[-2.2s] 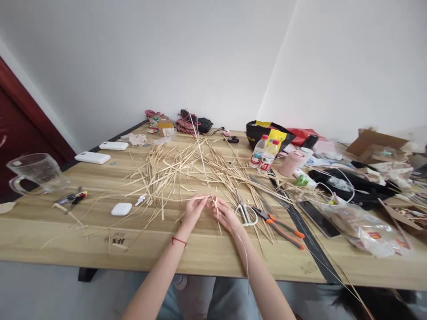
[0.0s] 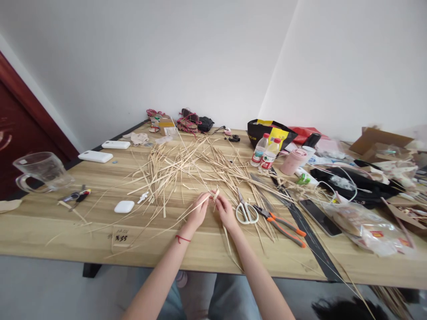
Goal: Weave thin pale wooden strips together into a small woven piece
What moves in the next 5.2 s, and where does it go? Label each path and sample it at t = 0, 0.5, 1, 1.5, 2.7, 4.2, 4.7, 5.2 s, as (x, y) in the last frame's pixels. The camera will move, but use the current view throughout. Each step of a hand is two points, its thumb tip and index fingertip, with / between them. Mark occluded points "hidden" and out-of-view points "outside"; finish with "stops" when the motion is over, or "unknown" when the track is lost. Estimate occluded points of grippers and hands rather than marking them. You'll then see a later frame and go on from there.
left hand: (209, 199)/(215, 196) (207, 195)/(209, 199) (211, 201)/(211, 199) (214, 202)/(215, 202) (216, 202)/(216, 201) (213, 199)/(212, 200) (206, 197)/(207, 197) (206, 195)/(205, 196)
right hand: (215, 201)/(213, 193) (211, 204)/(209, 194) (212, 205)/(210, 197) (215, 203)/(213, 200) (217, 205)/(216, 200) (222, 199)/(222, 194) (230, 194)/(228, 197) (248, 191)/(246, 187)

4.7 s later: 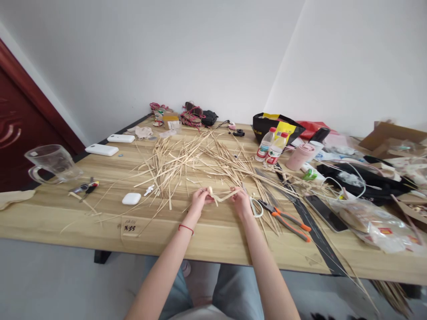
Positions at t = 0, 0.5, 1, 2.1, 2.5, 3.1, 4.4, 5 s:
small woven piece of pale wooden strips: (213, 194) (212, 193) (216, 198) stops
left hand: (210, 192)/(211, 191) (210, 189)/(210, 190) (216, 193)/(215, 194) (216, 192)/(220, 194) (214, 191)/(218, 194) (216, 193)/(218, 195) (219, 197)/(214, 194) (216, 195)/(214, 195)
right hand: (234, 189)/(232, 191) (253, 186)/(250, 182) (218, 198)/(217, 199) (223, 192)/(224, 195) (230, 189)/(231, 192) (224, 192)/(226, 196) (220, 195)/(220, 198) (220, 195)/(220, 195)

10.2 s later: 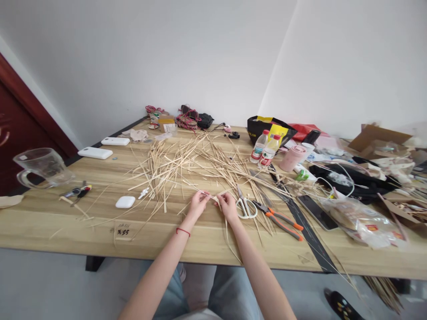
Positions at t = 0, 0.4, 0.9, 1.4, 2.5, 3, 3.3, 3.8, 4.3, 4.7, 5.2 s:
small woven piece of pale wooden strips: (215, 199) (214, 198) (210, 202) (211, 206) (214, 211) (213, 211) (210, 206) (209, 204) (209, 205) stops
left hand: (212, 196)/(209, 196) (210, 193)/(209, 195) (208, 194)/(208, 191) (212, 197)/(214, 191) (219, 204)/(223, 201) (217, 202)/(220, 198) (213, 197)/(215, 192) (210, 194)/(210, 188) (209, 193)/(210, 189) (210, 194)/(212, 193) (213, 196)/(213, 194)
right hand: (217, 195)/(218, 198) (217, 196)/(216, 198) (212, 199)/(211, 199) (214, 197)/(213, 194) (217, 195)/(217, 196) (218, 195)/(216, 196) (219, 194)/(217, 194) (216, 196)/(215, 197) (212, 204)/(214, 197) stops

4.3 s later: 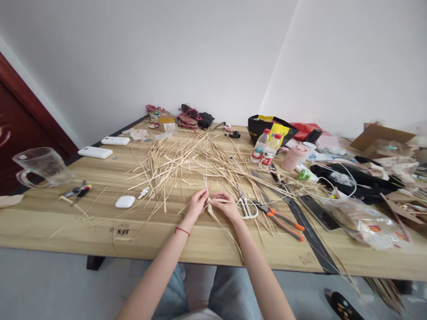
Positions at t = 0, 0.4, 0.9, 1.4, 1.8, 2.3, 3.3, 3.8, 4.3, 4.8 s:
left hand: (210, 193)/(211, 188) (211, 194)/(212, 192) (213, 195)/(214, 194) (212, 197)/(216, 193) (213, 195)/(214, 194) (212, 195)/(212, 191) (210, 195)/(212, 196) (211, 199)/(214, 198) (213, 202)/(214, 200) (214, 201)/(216, 199)
right hand: (212, 203)/(214, 197) (213, 202)/(213, 198) (213, 201)/(214, 200) (213, 201)/(214, 198) (213, 200)/(214, 199) (211, 203)/(213, 198) (208, 208)/(210, 190) (211, 205)/(213, 191) (210, 208)/(210, 192) (222, 196)/(219, 188)

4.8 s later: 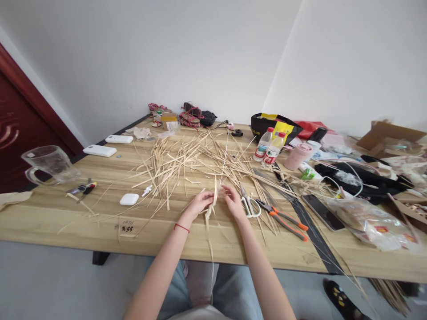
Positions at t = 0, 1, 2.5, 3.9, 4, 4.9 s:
small woven piece of pale wooden strips: (211, 206) (211, 200) (208, 200) (206, 198) (206, 197) (203, 195)
left hand: (217, 199)/(218, 198) (211, 193)/(211, 188) (208, 191)/(209, 188) (206, 189)/(206, 185) (207, 189)/(207, 186) (203, 187)/(202, 183)
right hand: (224, 194)/(221, 186) (219, 196)/(216, 194) (231, 194)/(229, 185) (242, 193)/(239, 191) (251, 191)/(248, 190) (237, 188)/(239, 182)

